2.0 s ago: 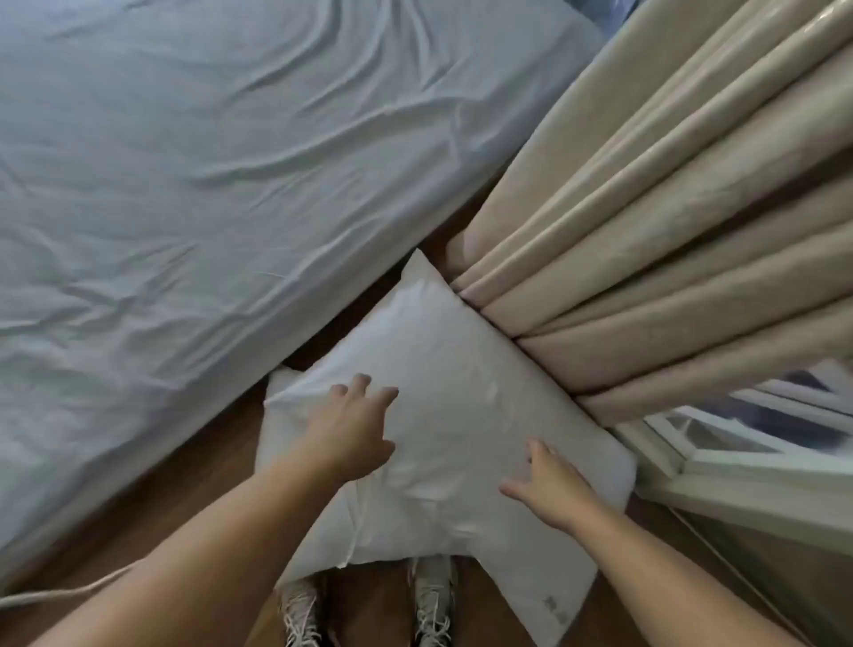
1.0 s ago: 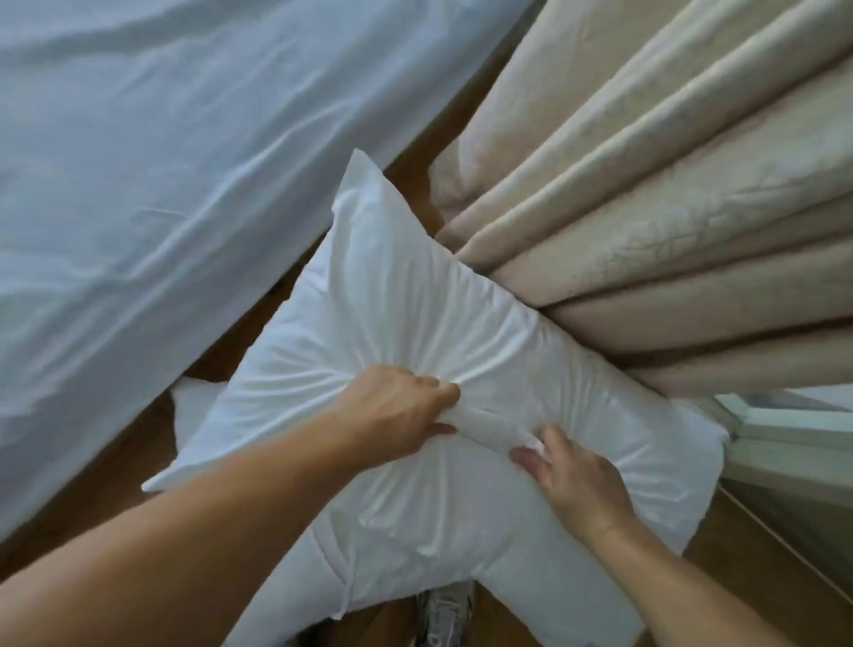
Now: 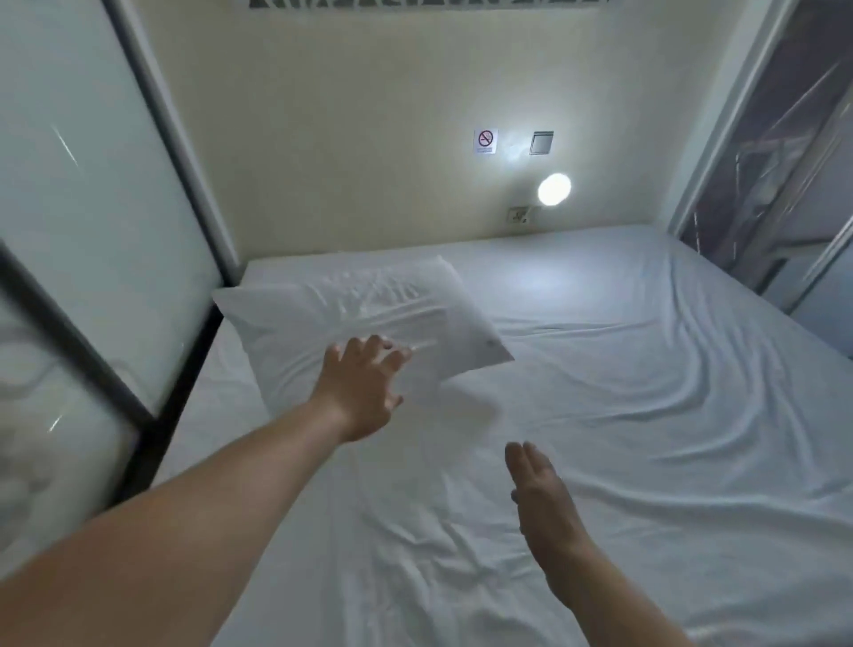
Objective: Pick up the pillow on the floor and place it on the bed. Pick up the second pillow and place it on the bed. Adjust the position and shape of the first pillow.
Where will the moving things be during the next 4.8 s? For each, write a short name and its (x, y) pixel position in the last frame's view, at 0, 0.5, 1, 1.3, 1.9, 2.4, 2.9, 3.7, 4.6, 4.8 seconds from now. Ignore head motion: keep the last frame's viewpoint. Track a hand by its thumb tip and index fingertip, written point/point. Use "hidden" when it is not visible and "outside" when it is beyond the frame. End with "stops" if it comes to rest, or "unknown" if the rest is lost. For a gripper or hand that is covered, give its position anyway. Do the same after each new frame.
white pillow: (363, 327) (365, 361) (365, 361) (365, 361) (365, 361) (365, 361) (365, 361) (353, 356) (316, 291) (301, 304)
white pillow: outside outside outside outside outside (491, 476) (411, 436) stops
left hand: (404, 389)/(409, 340) (530, 628)/(532, 571) outside outside outside (427, 433)/(424, 399) (327, 389)/(319, 371) (337, 342)/(325, 335) (286, 281)/(285, 295) (271, 299)/(262, 304)
right hand: (510, 443)/(520, 437) (593, 636)/(604, 628) outside outside outside (533, 431)/(533, 405) (394, 364)/(399, 350) (357, 334)/(369, 321) (304, 258)/(313, 260) (309, 275)/(319, 266)

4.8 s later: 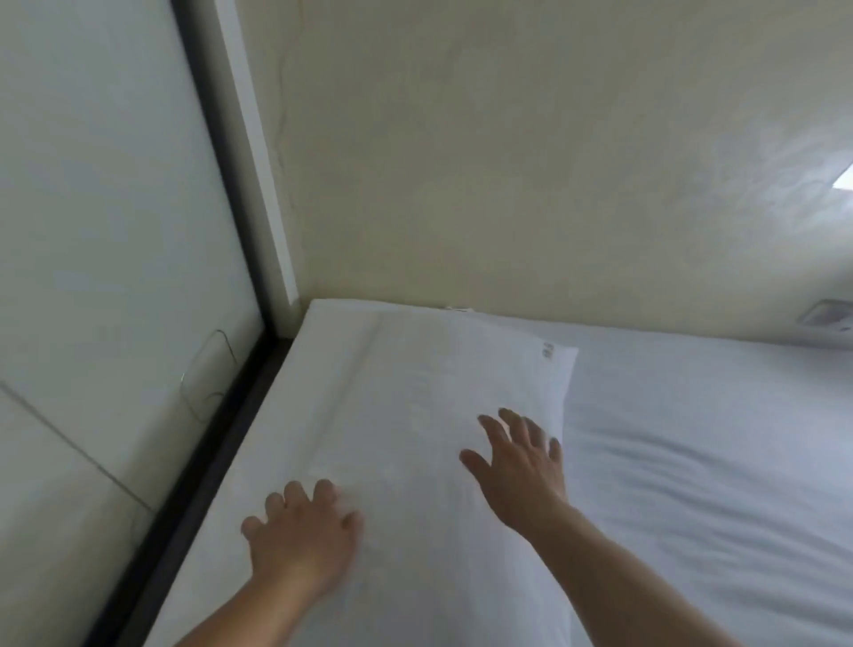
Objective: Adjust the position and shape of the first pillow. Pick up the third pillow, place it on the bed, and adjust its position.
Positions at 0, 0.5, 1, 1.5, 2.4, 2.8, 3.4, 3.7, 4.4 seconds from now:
white pillow: (420, 494) (404, 472) (376, 461) (362, 462) (360, 528) stops
left hand: (357, 501)/(329, 489) (324, 424)/(316, 423) (290, 465)/(258, 472) (357, 443)/(343, 401) outside/(423, 572) outside outside unknown
right hand: (465, 449)/(484, 412) (511, 426)/(527, 415) (471, 475)/(498, 517) (377, 447)/(399, 405) outside/(524, 590) outside outside outside unknown

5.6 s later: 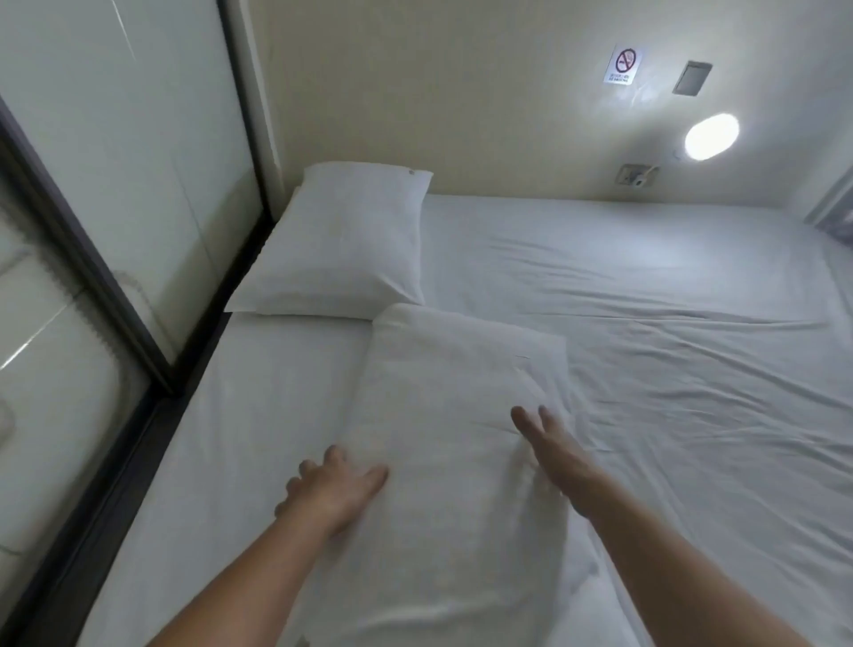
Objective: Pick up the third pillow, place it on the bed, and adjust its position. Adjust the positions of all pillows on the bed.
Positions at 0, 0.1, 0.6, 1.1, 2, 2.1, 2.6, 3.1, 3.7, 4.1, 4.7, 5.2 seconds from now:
white pillow: (453, 487) (446, 485) (451, 450) (392, 451) (298, 422) (295, 429) (313, 425) (309, 464) (281, 508) (269, 510) (264, 504) (248, 463)
left hand: (386, 466)/(338, 459) (384, 478)/(327, 471) (382, 432)/(365, 437) (455, 461)/(427, 394) (218, 381)/(228, 372) (248, 421)/(229, 408) (266, 433)/(218, 436) (233, 450)/(186, 473) (234, 477)/(189, 455) (277, 507)/(251, 459) (196, 565)/(133, 561) (296, 442)/(267, 402)
right hand: (513, 408)/(535, 407) (495, 443)/(527, 432) (514, 442)/(520, 450) (472, 402)/(482, 373) (439, 402)/(452, 416) (425, 409)/(439, 419) (388, 416)/(418, 425) (396, 419)/(424, 431) (339, 445)/(370, 394) (294, 492)/(308, 433) (355, 459)/(410, 421) (315, 436)/(323, 396)

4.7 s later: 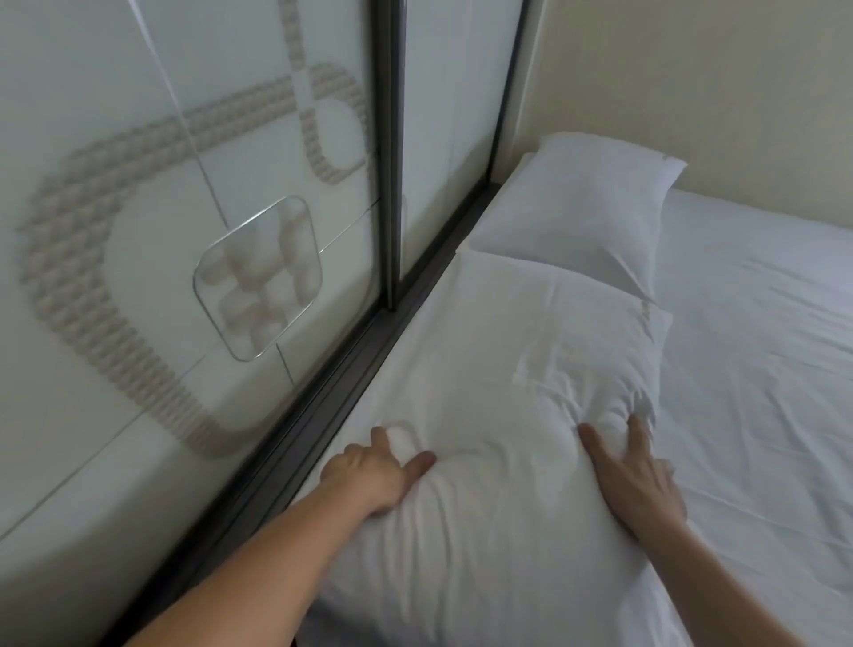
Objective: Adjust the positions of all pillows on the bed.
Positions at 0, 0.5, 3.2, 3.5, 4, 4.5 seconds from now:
white pillow: (507, 427) (505, 386) (500, 285) (500, 285) (535, 333) (513, 424)
left hand: (433, 450)/(374, 423) (542, 386)/(516, 341) unknown
right hand: (585, 425)/(637, 414) (543, 389)/(553, 355) unknown

